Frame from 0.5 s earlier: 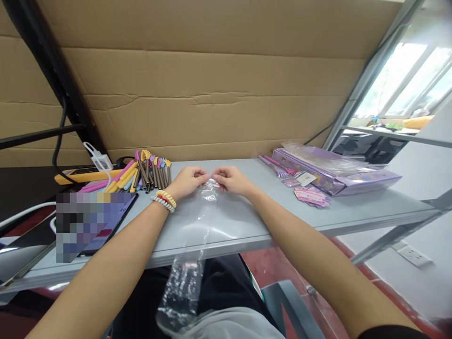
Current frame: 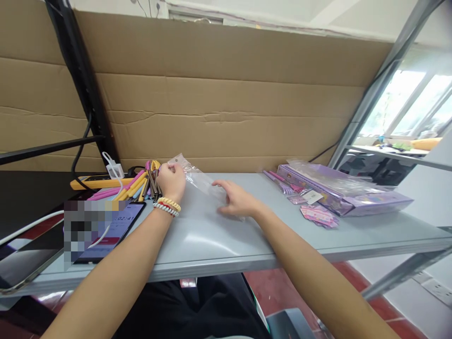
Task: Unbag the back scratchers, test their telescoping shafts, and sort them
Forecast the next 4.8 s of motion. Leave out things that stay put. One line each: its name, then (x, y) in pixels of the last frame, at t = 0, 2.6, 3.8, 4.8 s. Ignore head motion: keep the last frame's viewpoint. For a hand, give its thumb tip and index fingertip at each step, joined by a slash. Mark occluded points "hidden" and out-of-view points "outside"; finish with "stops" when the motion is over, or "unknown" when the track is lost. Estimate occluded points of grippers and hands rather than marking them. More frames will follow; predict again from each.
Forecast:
clear plastic bag with purple header: hidden (222, 193) (195, 161) (192, 166)
purple telescoping back scratcher: hidden (222, 193) (201, 168) (196, 169)
left hand: (178, 165)/(178, 167) (210, 190)/(210, 187) (217, 177)/(211, 180) (207, 174)/(206, 176)

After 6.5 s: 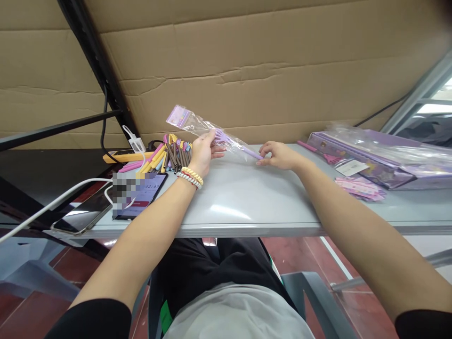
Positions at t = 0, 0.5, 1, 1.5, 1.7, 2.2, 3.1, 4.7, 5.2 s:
clear plastic bag with purple header: (210, 133) (215, 132) (223, 142) (239, 176) (242, 184) (245, 180) stops
purple telescoping back scratcher: (235, 144) (247, 147) (290, 113) (265, 126) (263, 131) (276, 141) (262, 146) (268, 131) (245, 130)
purple handle grip: (252, 153) (262, 152) (288, 132) (271, 141) (269, 143) (249, 153) (241, 153) (168, 132) (155, 132)
left hand: (217, 125)/(219, 136) (218, 127)/(220, 138) (217, 135)/(218, 142) (231, 172)/(222, 167) (232, 167)/(220, 152) (239, 180)/(237, 172) (237, 158)/(245, 153) (184, 133)/(188, 133) (173, 134)/(176, 133)
right hand: (257, 164)/(261, 161) (259, 156)/(262, 159) (281, 145)/(280, 140) (266, 144)/(269, 150) (262, 144)/(268, 153) (258, 143)/(257, 147) (264, 133)/(250, 146) (387, 129)/(387, 134) (356, 117)/(351, 127)

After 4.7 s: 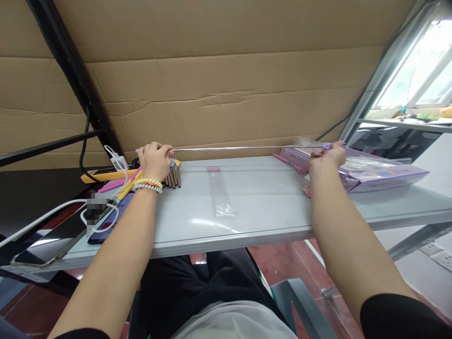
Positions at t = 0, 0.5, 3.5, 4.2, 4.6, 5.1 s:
purple telescoping back scratcher: (244, 148) (224, 147) (229, 158) (242, 155) (236, 156) (232, 160)
purple handle grip: (152, 151) (139, 151) (178, 170) (224, 166) (220, 166) (215, 168)
left hand: (168, 151)/(172, 151) (156, 153)/(160, 151) (202, 166)/(199, 167) (224, 169)/(222, 170) (223, 169)/(223, 168) (223, 168)/(218, 175)
right hand: (335, 144)/(335, 148) (311, 135)/(309, 142) (263, 130)/(267, 145) (229, 154)/(235, 163) (216, 152)/(227, 171) (215, 155)/(228, 171)

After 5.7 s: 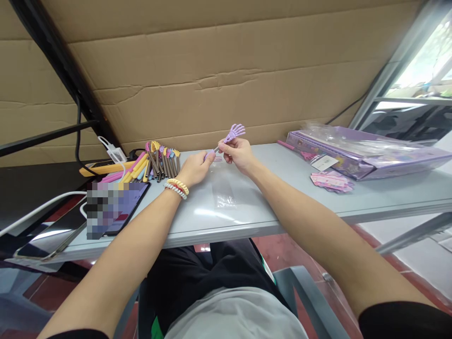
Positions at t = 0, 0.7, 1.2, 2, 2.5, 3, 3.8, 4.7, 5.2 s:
purple telescoping back scratcher: (222, 145) (229, 137) (234, 133) (242, 130) (244, 125) (233, 121) (235, 128) (242, 130) (249, 133)
purple handle grip: (208, 156) (209, 152) (208, 155) (211, 154) (214, 153) (210, 152) (217, 157) (222, 157) (223, 159)
left hand: (215, 153)/(207, 166) (216, 151)/(208, 164) (214, 153)/(208, 166) (215, 155)/(215, 157) (216, 154)/(217, 155) (213, 151)/(214, 156) (230, 164)/(228, 161) (231, 167)/(226, 165) (236, 164)/(222, 169)
right hand: (217, 144)/(220, 146) (228, 135)/(235, 136) (243, 122)/(246, 128) (227, 131)/(230, 139) (215, 137)/(217, 147) (220, 123)/(216, 131) (229, 134)/(226, 133) (234, 135)/(234, 136) (240, 137)/(243, 138)

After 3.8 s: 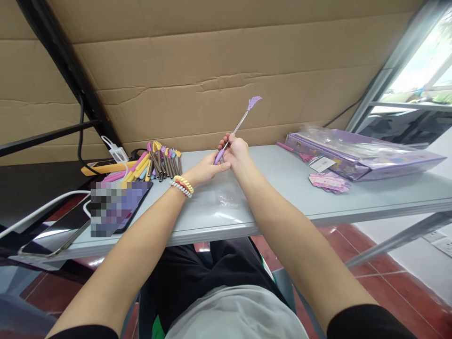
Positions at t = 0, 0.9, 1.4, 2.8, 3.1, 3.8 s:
purple telescoping back scratcher: (237, 129) (243, 131) (250, 135) (262, 146) (256, 148) (252, 149)
purple handle grip: (219, 157) (224, 158) (225, 160) (195, 144) (147, 142) hidden
left hand: (231, 164)/(230, 161) (233, 167)/(227, 165) (238, 165)/(223, 169) (192, 150)/(196, 146) (151, 150)/(147, 147) (141, 159)/(128, 158)
right hand: (230, 135)/(228, 135) (236, 136)/(236, 137) (241, 138)/(244, 139) (267, 123)/(259, 139) (257, 126)/(252, 143) (251, 129)/(249, 144)

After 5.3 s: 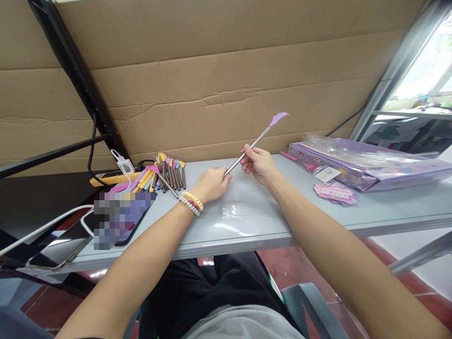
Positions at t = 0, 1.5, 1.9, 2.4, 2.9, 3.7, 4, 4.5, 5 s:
purple telescoping back scratcher: (253, 145) (220, 167) (174, 169) (178, 172) (180, 176) (180, 176) hidden hidden hidden
pink telescoping back scratcher: (165, 182) (165, 182) (166, 184) (167, 186) (169, 187) (186, 172) (194, 165) (187, 170) (188, 170)
left hand: (230, 174)/(228, 178) (214, 172)/(213, 179) (180, 171)/(174, 172) (177, 170)/(169, 170) (171, 185)/(165, 185) unknown
right hand: (244, 143)/(243, 153) (242, 154)/(244, 148) (237, 159)/(239, 154) (232, 169)/(233, 164) (231, 173)/(231, 170) (230, 177)/(230, 175) stops

